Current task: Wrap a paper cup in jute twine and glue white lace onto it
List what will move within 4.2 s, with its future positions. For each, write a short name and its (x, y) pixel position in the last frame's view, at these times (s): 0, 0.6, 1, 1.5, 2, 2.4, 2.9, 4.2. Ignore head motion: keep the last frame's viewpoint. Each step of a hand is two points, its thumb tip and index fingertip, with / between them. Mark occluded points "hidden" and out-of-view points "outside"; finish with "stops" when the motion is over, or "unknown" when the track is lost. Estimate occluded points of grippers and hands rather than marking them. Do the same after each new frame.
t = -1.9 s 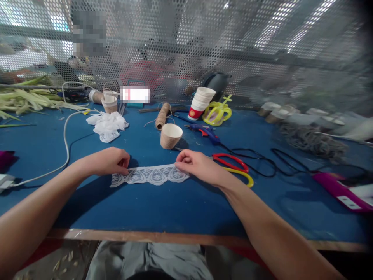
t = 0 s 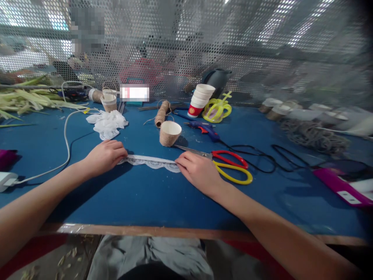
left hand: (124, 154)/(125, 158) (130, 165)/(137, 166) (133, 154)/(133, 148) (132, 154)/(131, 155) (126, 150)/(129, 152) (124, 153)/(124, 155) (124, 156)/(126, 159) (123, 166)/(128, 162)
right hand: (179, 163)/(176, 165) (178, 162)/(176, 164) (178, 163)/(175, 165) (179, 163)/(176, 164) (177, 159)/(176, 161) (178, 162)/(176, 164) (181, 166)/(177, 168) (174, 177)/(170, 165)

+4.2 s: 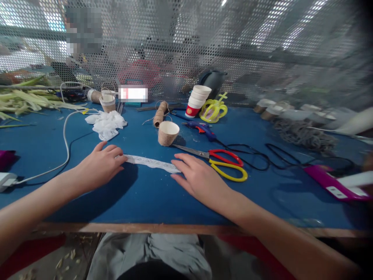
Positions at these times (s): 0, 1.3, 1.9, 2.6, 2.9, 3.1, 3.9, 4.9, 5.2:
white lace strip: (150, 163) (144, 161) (147, 158) (151, 154) stops
left hand: (122, 166)/(127, 161) (125, 151)/(125, 148) (130, 142)/(128, 142) (149, 168)/(153, 151) (145, 154)/(145, 139) (143, 151)/(143, 136) (151, 147)/(145, 133) (145, 148)/(143, 137) (144, 147)/(144, 137)
right hand: (172, 175)/(169, 163) (152, 192)/(152, 158) (156, 188)/(156, 160) (160, 204)/(157, 168) (157, 201)/(156, 166) (159, 192)/(158, 161) (161, 197)/(156, 167) (162, 165)/(166, 163) (166, 169)/(164, 162)

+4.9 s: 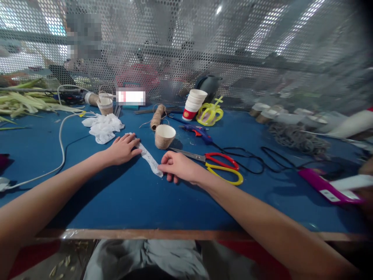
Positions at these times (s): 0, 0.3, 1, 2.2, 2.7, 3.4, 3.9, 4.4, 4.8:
white lace strip: (146, 156) (147, 156) (143, 153) (139, 150) (137, 145) stops
scissors with red and yellow handles: (207, 159) (207, 159) (207, 159) (206, 173) (192, 183) (179, 180) (174, 181) (171, 182) (172, 185)
left hand: (141, 151)/(140, 140) (140, 151)/(141, 140) (150, 163)/(153, 168) (144, 155)/(145, 155) (140, 146)/(140, 147) (138, 143)/(137, 145) (142, 146)/(138, 146) (147, 150)/(141, 149) (148, 152)/(144, 150)
right hand: (158, 168)/(162, 166) (162, 173)/(160, 166) (155, 164)/(156, 161) (201, 177)/(200, 179) (208, 177)/(180, 191) (184, 168)/(172, 191) (178, 166)/(166, 189) (173, 161)/(161, 188) (173, 168)/(163, 194)

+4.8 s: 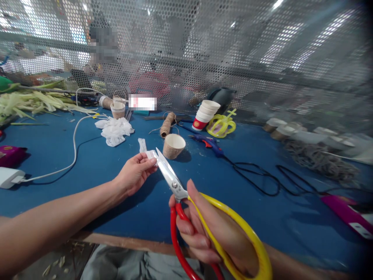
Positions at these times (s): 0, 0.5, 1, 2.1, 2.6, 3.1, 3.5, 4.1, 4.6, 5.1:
white lace strip: (146, 152) (146, 152) (147, 152) (149, 154) (150, 155) (150, 154) (150, 155) (150, 155) (152, 157) (152, 158)
left hand: (158, 160)/(154, 157) (155, 154)/(155, 156) (159, 156)/(159, 153) (163, 162)/(159, 151) (162, 162)/(159, 153) (159, 157)/(157, 152) (159, 158)/(156, 152) (160, 159)/(156, 152) (162, 163)/(160, 154) (164, 165)/(160, 154)
right hand: (183, 179)/(172, 206) (187, 185)/(173, 209) (188, 176)/(172, 205) (184, 179)/(174, 206) (184, 183)/(173, 208) (187, 180)/(171, 206) (188, 177)/(173, 205) (185, 176)/(171, 203) (189, 173)/(172, 200) (184, 175)/(172, 201)

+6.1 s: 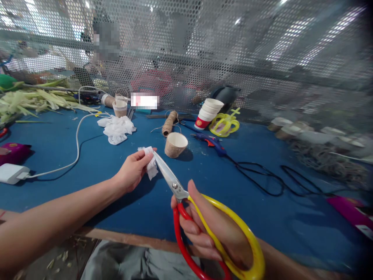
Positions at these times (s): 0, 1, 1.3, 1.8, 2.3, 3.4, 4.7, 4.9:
right hand: (185, 180)/(173, 207) (188, 172)/(171, 204) (186, 175)/(179, 211) (185, 178)/(173, 206) (184, 181)/(171, 206) (191, 177)/(174, 206) (186, 175)/(180, 212) (184, 176)/(171, 201)

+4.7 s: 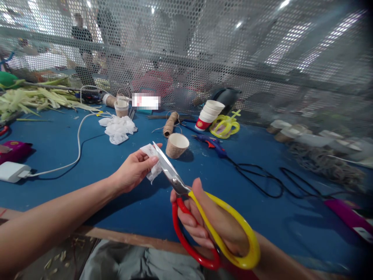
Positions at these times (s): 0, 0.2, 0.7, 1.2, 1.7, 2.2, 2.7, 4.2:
scissors with red and yellow handles: (185, 192) (186, 192) (186, 197) (189, 199) (191, 199) (190, 199) (188, 198) (187, 197)
left hand: (162, 156)/(163, 146) (163, 157)/(164, 147) (154, 146)/(161, 149) (157, 150)/(160, 144) (158, 152)/(161, 144) (155, 150)/(158, 140) (157, 153)/(159, 140) (161, 160)/(166, 149)
right hand: (187, 176)/(181, 213) (185, 177)/(172, 201) (186, 185)/(173, 203) (205, 190)/(176, 204) (204, 183)/(178, 208) (205, 184)/(177, 208) (197, 179)/(178, 209) (203, 185)/(176, 205)

